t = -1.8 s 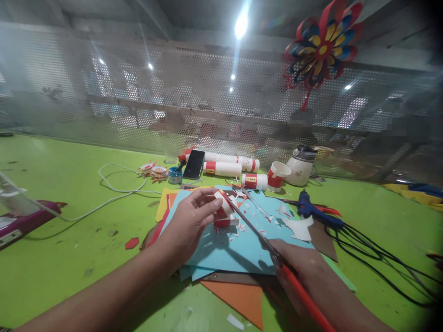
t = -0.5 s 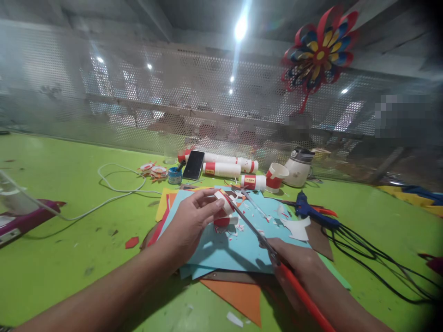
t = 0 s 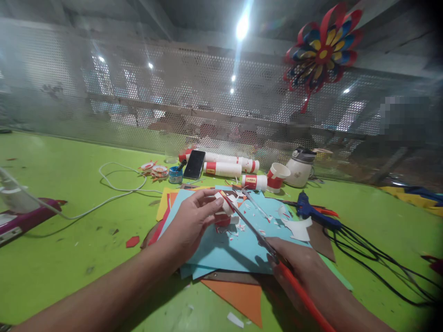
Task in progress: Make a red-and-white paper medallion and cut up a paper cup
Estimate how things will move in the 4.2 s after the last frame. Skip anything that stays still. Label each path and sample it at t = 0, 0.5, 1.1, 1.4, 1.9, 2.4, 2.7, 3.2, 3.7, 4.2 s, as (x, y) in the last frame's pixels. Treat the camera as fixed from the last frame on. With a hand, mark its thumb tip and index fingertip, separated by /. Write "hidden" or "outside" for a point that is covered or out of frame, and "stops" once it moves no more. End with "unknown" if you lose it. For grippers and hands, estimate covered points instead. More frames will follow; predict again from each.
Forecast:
right hand: (271, 263)/(260, 258) (271, 269)/(264, 266) (268, 266)/(261, 260) (268, 266)/(260, 259) (270, 266)/(263, 265) (270, 266)/(265, 267) (272, 264)/(267, 268) (267, 267)/(271, 267) (273, 262)/(272, 265) (284, 257)/(277, 263)

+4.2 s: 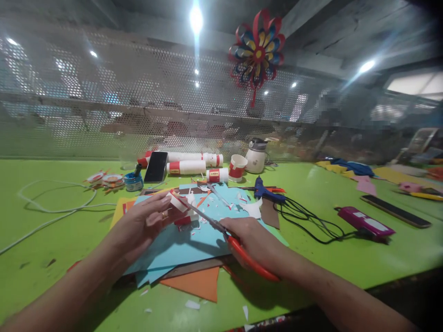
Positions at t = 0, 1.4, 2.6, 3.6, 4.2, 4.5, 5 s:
left hand: (174, 201)/(180, 195) (174, 194)/(178, 181) (174, 194)/(180, 188) (177, 197)/(179, 186) (178, 197)/(184, 187) (178, 198)/(185, 188) (174, 195)/(179, 185)
right hand: (235, 238)/(229, 244) (219, 247)/(216, 246) (220, 245)/(220, 250) (219, 244)/(216, 245) (220, 245)/(217, 245) (222, 248)/(222, 249) (219, 246)/(222, 249)

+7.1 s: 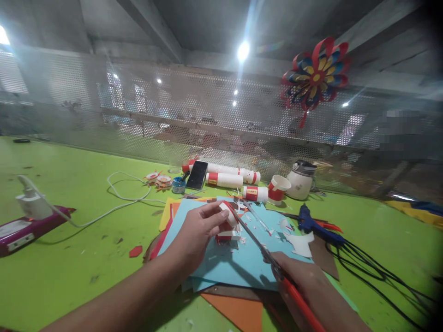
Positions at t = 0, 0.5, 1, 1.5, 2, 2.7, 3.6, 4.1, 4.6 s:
left hand: (232, 209)/(235, 212) (234, 211)/(236, 206) (228, 206)/(231, 198) (232, 209)/(229, 199) (231, 210)/(230, 200) (231, 210)/(233, 205) (230, 209)/(228, 203) stops

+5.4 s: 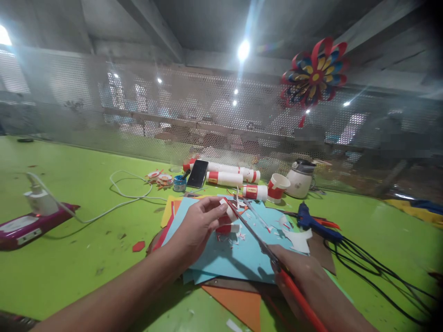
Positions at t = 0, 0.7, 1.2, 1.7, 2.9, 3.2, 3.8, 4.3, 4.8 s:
right hand: (266, 272)/(264, 269) (265, 269)/(264, 271) (266, 271)/(263, 268) (269, 269)/(273, 277) (268, 270)/(267, 272) stops

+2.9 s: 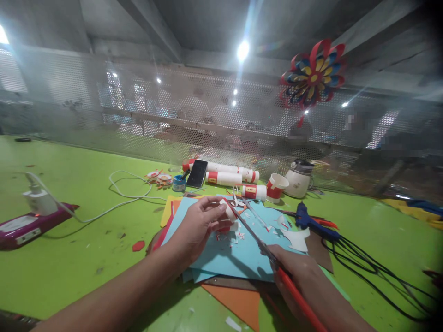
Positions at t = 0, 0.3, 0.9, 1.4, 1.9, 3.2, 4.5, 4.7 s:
left hand: (228, 204)/(225, 200) (230, 205)/(232, 203) (232, 206)/(232, 203) (228, 203)/(226, 200) (229, 204)/(227, 200) (231, 206)/(229, 200) (229, 204)/(234, 205) (230, 205)/(237, 205)

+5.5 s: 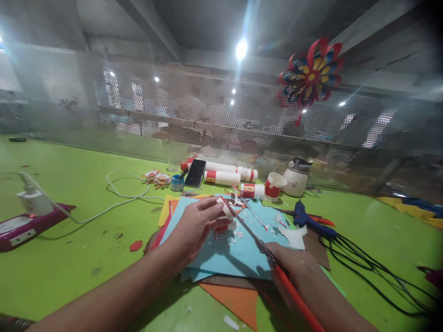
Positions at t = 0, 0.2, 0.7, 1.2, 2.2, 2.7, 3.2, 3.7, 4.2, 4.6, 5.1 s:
left hand: (226, 202)/(232, 203) (228, 203)/(233, 200) (229, 204)/(232, 203) (228, 202)/(228, 199) (228, 202)/(229, 198) (229, 204)/(233, 199) (230, 204)/(229, 197) stops
right hand: (265, 269)/(267, 273) (267, 265)/(263, 269) (265, 267)/(262, 269) (265, 268)/(266, 272) (269, 264)/(262, 262) (271, 264)/(264, 263) (268, 265)/(266, 268) (269, 261)/(266, 265) (272, 264)/(267, 264) (269, 265)/(269, 271) (271, 263)/(266, 265)

